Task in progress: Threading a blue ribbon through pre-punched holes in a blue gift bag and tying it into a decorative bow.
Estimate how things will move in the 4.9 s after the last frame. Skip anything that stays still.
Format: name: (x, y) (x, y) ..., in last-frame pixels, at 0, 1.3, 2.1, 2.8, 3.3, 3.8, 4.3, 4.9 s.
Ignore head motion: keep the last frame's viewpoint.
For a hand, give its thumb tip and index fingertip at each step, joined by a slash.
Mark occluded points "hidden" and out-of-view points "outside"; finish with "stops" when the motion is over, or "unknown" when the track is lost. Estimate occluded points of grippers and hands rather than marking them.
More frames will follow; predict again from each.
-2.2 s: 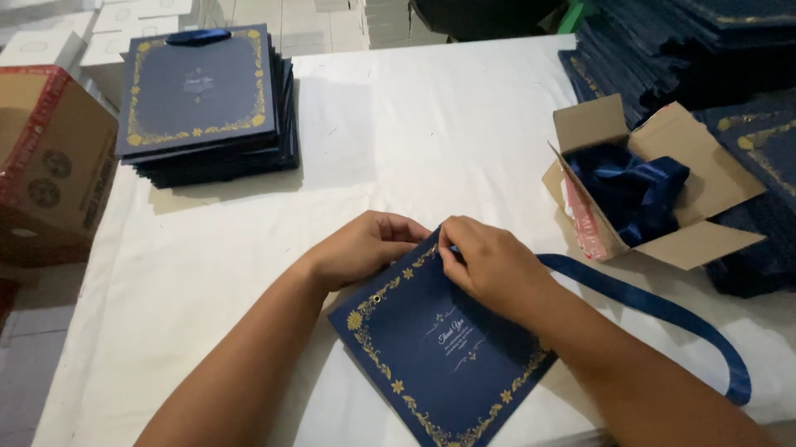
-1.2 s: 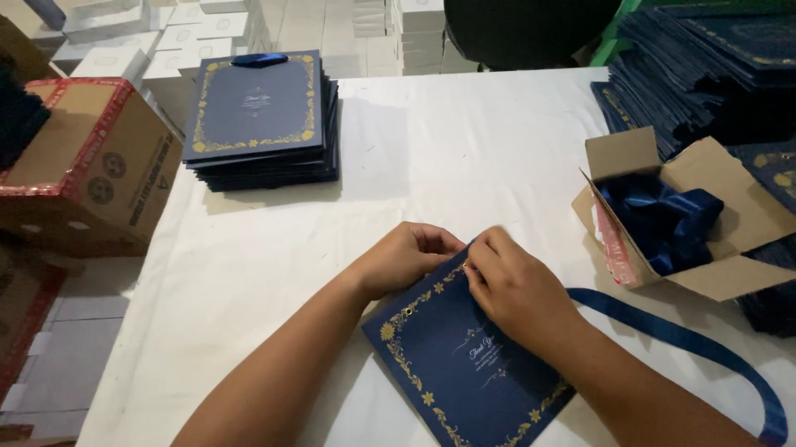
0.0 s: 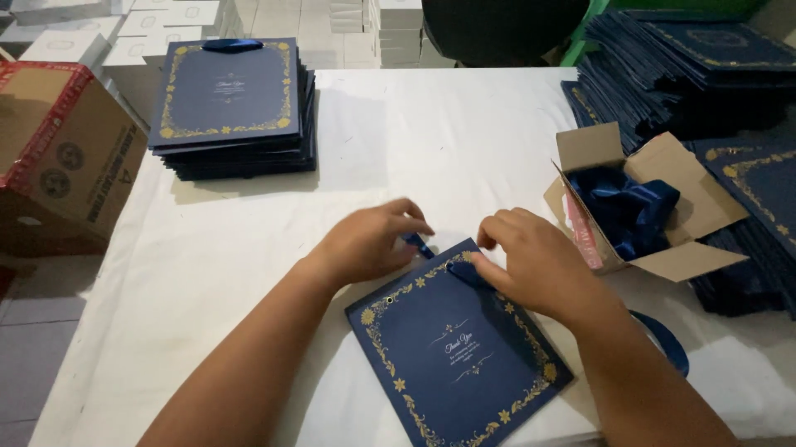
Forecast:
blue satin ribbon: (641, 320) (447, 226) (397, 208) (369, 206) (430, 256) (441, 262) (429, 263) (430, 268)
left hand: (411, 251)/(428, 233) (443, 196)/(445, 203) (409, 190)/(410, 197) (265, 135)/(300, 126) (415, 254)/(456, 213) (417, 247)/(408, 255) (409, 241)/(406, 244) (403, 232)/(407, 243)
right hand: (474, 256)/(479, 245) (452, 261)/(454, 259) (417, 250)/(418, 247) (423, 235)/(414, 236) (407, 278)/(400, 254) (418, 254)/(425, 227) (410, 252)/(406, 235) (422, 244)/(412, 232)

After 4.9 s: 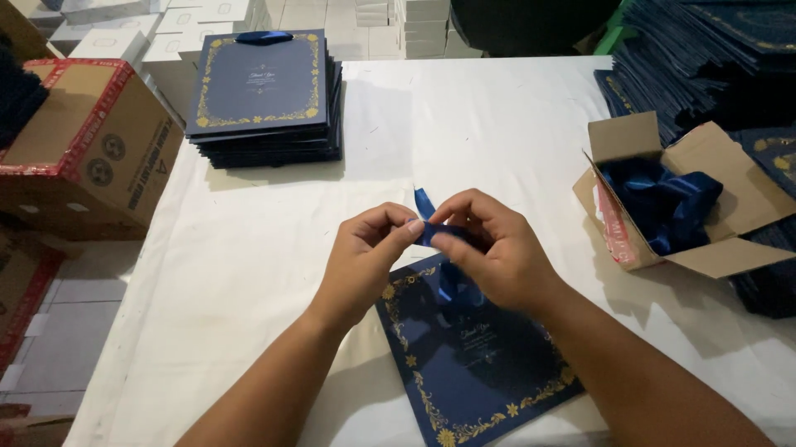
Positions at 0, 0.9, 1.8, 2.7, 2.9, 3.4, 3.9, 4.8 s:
blue satin ribbon: (450, 255) (446, 270) (447, 268) (442, 269) (436, 268) (435, 264) (436, 267) (497, 248)
left hand: (424, 219)/(428, 230) (430, 230)/(431, 222) (423, 234)/(431, 223) (420, 244)/(429, 235) (427, 248)/(433, 237) (427, 238)/(428, 231) (423, 239)/(432, 251) (426, 280)/(406, 286)
right hand: (442, 231)/(433, 219) (433, 235)/(431, 235) (440, 233)/(433, 233) (436, 234)/(429, 239) (437, 228)/(431, 245) (438, 235)/(434, 241) (434, 238)/(433, 246) (552, 284)/(550, 280)

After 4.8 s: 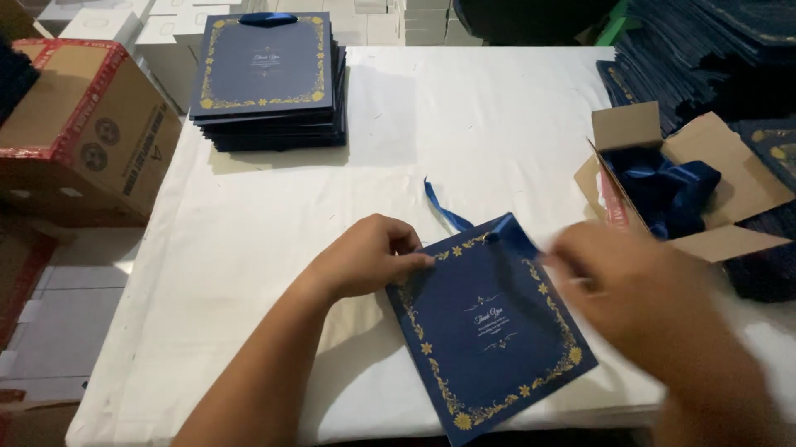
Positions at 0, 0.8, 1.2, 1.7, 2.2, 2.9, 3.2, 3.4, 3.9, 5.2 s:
navy gift bag with gold floral border: (488, 320) (493, 321) (498, 322) (494, 328) (390, 331) (408, 334) (427, 333) (473, 308) (463, 346) (465, 347)
blue satin ribbon: (504, 232) (480, 226) (476, 230) (440, 238) (450, 278) (461, 284) (462, 270) (459, 238) (451, 275) (452, 269)
left hand: (433, 263)/(412, 270) (417, 251)/(447, 265) (440, 278)/(447, 275) (419, 258)/(425, 230) (375, 209)/(375, 182) (418, 244)/(404, 226) (421, 234)/(399, 225) (420, 241)/(405, 232) (420, 276)/(408, 263) (416, 233)/(402, 247)
right hand: (557, 267)/(555, 264) (446, 269)/(454, 269) (446, 279)/(455, 282) (427, 306)/(426, 245) (457, 210)/(472, 207) (417, 222)/(406, 195) (423, 193)/(418, 192) (432, 172)/(429, 174) (446, 116)/(448, 125) (490, 194)/(484, 210)

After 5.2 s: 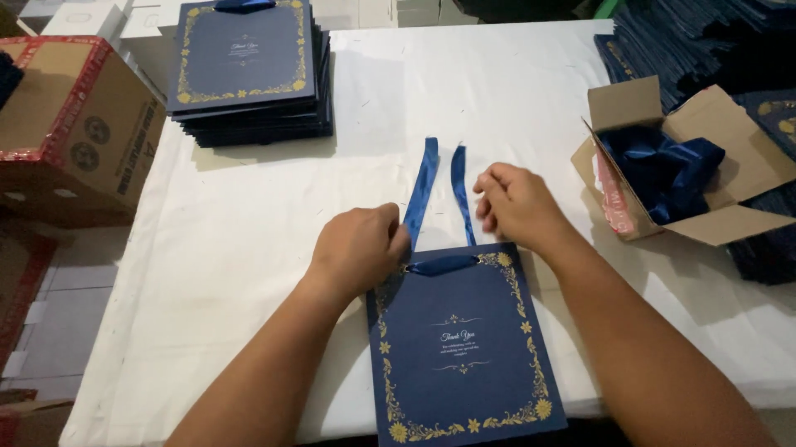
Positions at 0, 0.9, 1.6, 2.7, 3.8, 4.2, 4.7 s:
blue satin ribbon: (442, 261) (436, 243) (437, 224) (438, 225) (436, 229) (435, 228) (429, 227)
left hand: (404, 224)/(391, 239) (413, 175)/(410, 170) (411, 163)/(395, 125) (423, 159)/(427, 162) (428, 184)/(430, 169) (430, 167)/(430, 177) (412, 143)/(422, 153)
right hand: (481, 180)/(476, 198) (443, 184)/(449, 178) (434, 170)/(431, 164) (423, 166)/(424, 158) (423, 185)/(428, 187) (423, 183)/(426, 180) (414, 194)/(436, 176)

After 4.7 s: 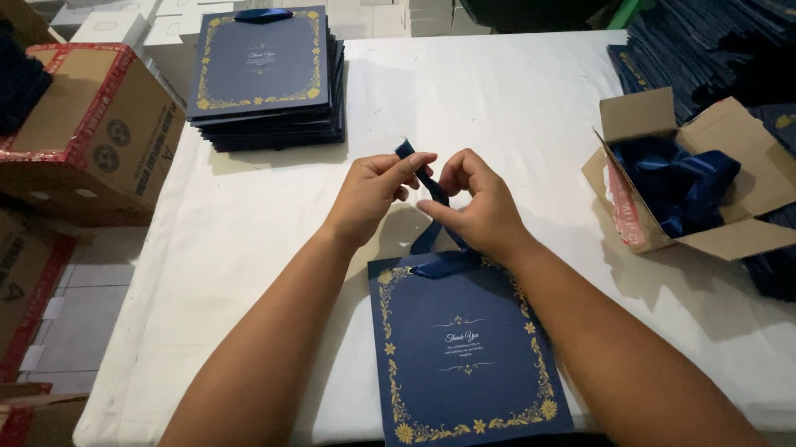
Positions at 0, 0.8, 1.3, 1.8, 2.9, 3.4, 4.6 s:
navy gift bag with gold floral border: (463, 341) (455, 332) (453, 313) (456, 268) (447, 284) (457, 286) (457, 286)
blue satin ribbon: (438, 236) (431, 234) (428, 219) (438, 181) (417, 200) (429, 193) (435, 197)
left hand: (423, 153)/(432, 163) (411, 148)/(424, 149) (414, 141)/(424, 143) (430, 178)/(400, 128) (422, 188)/(391, 118) (424, 181)/(407, 97) (431, 180)/(416, 101)
right hand: (424, 203)/(446, 186) (439, 208)/(437, 193) (442, 189)/(429, 201) (434, 178)/(435, 170) (428, 193)/(428, 199) (449, 185)/(437, 196) (441, 176)/(433, 166)

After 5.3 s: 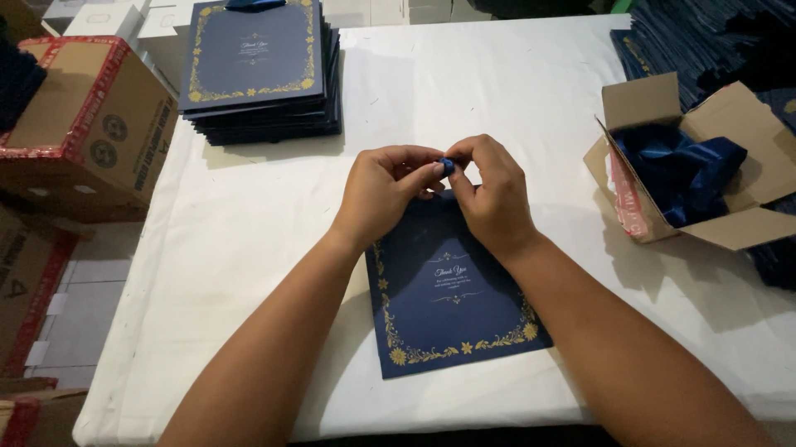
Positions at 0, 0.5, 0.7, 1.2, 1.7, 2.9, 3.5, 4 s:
blue satin ribbon: (440, 184) (429, 184) (430, 186) (431, 191) (434, 193) (439, 189) (437, 202) (437, 202)
left hand: (444, 168)/(445, 156) (425, 157)/(429, 156) (426, 156)/(430, 155) (429, 157)/(430, 155) (431, 163)/(429, 160) (432, 154)/(434, 142) (436, 177)/(441, 160) (425, 177)/(433, 160)
right hand: (453, 163)/(448, 159) (441, 161)/(445, 158) (446, 159)/(442, 161) (442, 172)/(436, 172) (442, 174)/(434, 169) (449, 159)/(439, 163) (453, 168)/(440, 178) (451, 167)/(442, 179)

